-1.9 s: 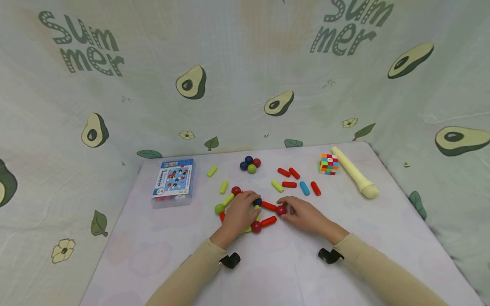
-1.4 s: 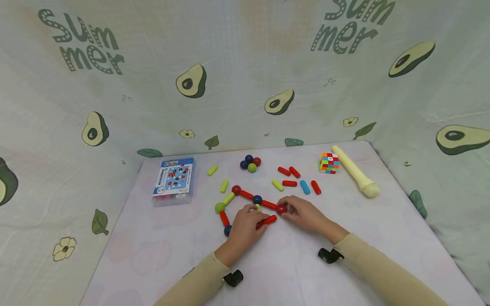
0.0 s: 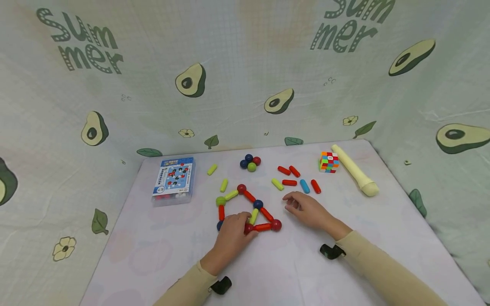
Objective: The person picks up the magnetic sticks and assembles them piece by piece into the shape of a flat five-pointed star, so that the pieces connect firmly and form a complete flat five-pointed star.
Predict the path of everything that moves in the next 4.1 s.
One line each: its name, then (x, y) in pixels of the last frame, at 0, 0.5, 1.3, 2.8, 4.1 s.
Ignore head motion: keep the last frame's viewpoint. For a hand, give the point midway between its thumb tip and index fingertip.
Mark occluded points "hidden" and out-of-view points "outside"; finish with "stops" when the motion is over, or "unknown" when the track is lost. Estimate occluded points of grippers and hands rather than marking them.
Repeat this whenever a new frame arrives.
lime green magnetic stick: (278, 184) (278, 184) (278, 184) (274, 213) (274, 213)
red magnetic stick: (290, 183) (290, 183) hidden (287, 181) (277, 196)
left hand: (255, 229) (246, 232) (268, 221) stops
right hand: (287, 207) (293, 200) (279, 188) (283, 196) (278, 199)

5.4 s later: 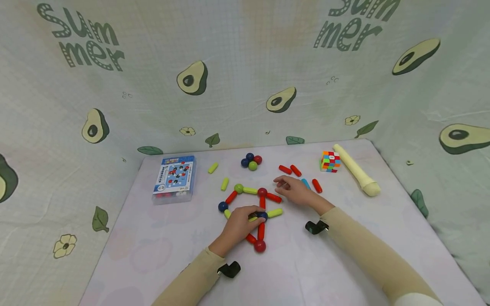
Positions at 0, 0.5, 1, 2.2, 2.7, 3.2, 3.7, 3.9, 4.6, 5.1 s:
red magnetic ball: (258, 160) (258, 160) (257, 159) (285, 193) (286, 201) stops
right hand: (276, 187) (265, 165) (258, 161) (286, 196) (287, 205) stops

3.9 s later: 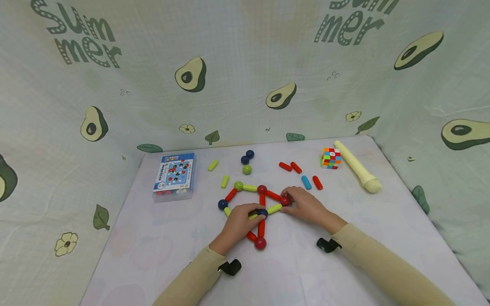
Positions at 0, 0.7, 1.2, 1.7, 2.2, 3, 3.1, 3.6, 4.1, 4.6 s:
lime green magnetic stick: (275, 208) (274, 208) (274, 208) (276, 210) (277, 214) (268, 225) (266, 226) (256, 230) (259, 234) (259, 234)
red magnetic stick: (273, 196) (273, 196) (273, 196) (277, 198) (280, 202) (279, 216) (277, 217) (269, 225) stops
red magnetic ball: (286, 201) (285, 201) (285, 201) (288, 204) (290, 211) (282, 230) (280, 231) (268, 239) stops
left hand: (266, 216) (266, 216) (266, 216) (265, 218) (266, 221) (258, 222) (256, 222) (251, 221) (270, 212) (273, 212)
right hand: (284, 207) (285, 205) (286, 206) (288, 207) (290, 199) (278, 204) (278, 206) (274, 213) (281, 205) (305, 184)

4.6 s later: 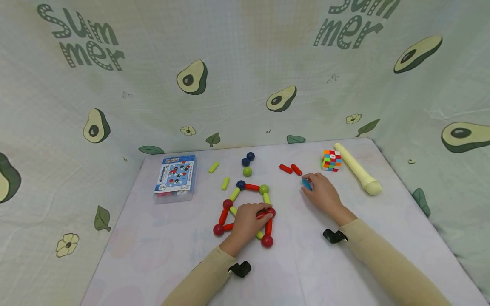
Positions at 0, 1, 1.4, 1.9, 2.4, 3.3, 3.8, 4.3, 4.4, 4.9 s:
light blue magnetic stick: (307, 184) (290, 196) (278, 194) stops
red magnetic stick: (318, 185) (318, 185) (318, 185) (318, 185) (312, 191) (301, 202) (285, 208) (282, 208) stops
right hand: (305, 186) (290, 198) (280, 196) (281, 195) (306, 187) (303, 205) (288, 212) (286, 210) stops

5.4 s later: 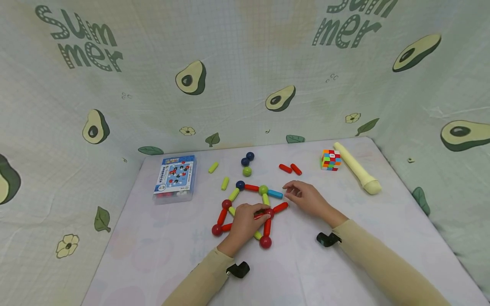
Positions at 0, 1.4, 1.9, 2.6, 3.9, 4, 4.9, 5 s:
lime green magnetic ball: (247, 172) (247, 171) (264, 176) (288, 191) (288, 197) stops
right hand: (286, 194) (247, 173) (263, 180) (290, 194) (288, 201) (288, 201) (286, 208) (286, 208)

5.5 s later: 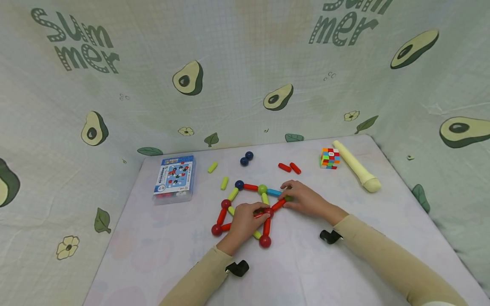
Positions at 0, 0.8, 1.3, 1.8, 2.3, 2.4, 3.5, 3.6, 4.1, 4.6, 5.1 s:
lime green magnetic stick: (257, 235) (257, 235) (257, 235) (252, 233) (245, 230) (244, 230) hidden hidden hidden (223, 208) (223, 208)
red magnetic stick: (266, 227) (266, 227) (266, 227) (266, 228) (259, 234) (257, 234) (233, 226) (231, 225) (230, 222) (222, 220) (222, 220)
red magnetic ball: (265, 241) (265, 241) (265, 241) (264, 243) (249, 245) (247, 245) hidden hidden hidden (213, 220) (213, 220)
light blue magnetic stick: (274, 193) (274, 193) (274, 193) (279, 200) (284, 207) (284, 209) (269, 233) (267, 232) (262, 230) stops
red magnetic stick: (278, 206) (278, 206) (278, 206) (277, 207) (281, 219) (280, 221) (255, 236) (253, 236) (248, 234) (251, 238) (251, 238)
lime green magnetic ball: (288, 198) (287, 197) (287, 196) (290, 206) (294, 217) (294, 219) (266, 248) (264, 248) (257, 246) stops
lime green magnetic stick: (224, 183) (224, 183) (224, 183) (224, 183) (224, 183) (224, 183) (235, 175) stops
left hand: (271, 214) (271, 214) (258, 220) (244, 226) (243, 220) (242, 219) (237, 206) (236, 205) (236, 202) (265, 215) (270, 219)
right hand: (283, 206) (288, 201) (280, 195) (267, 193) (277, 199) (277, 200) (275, 222) (273, 222) (268, 220) (280, 203) (298, 178)

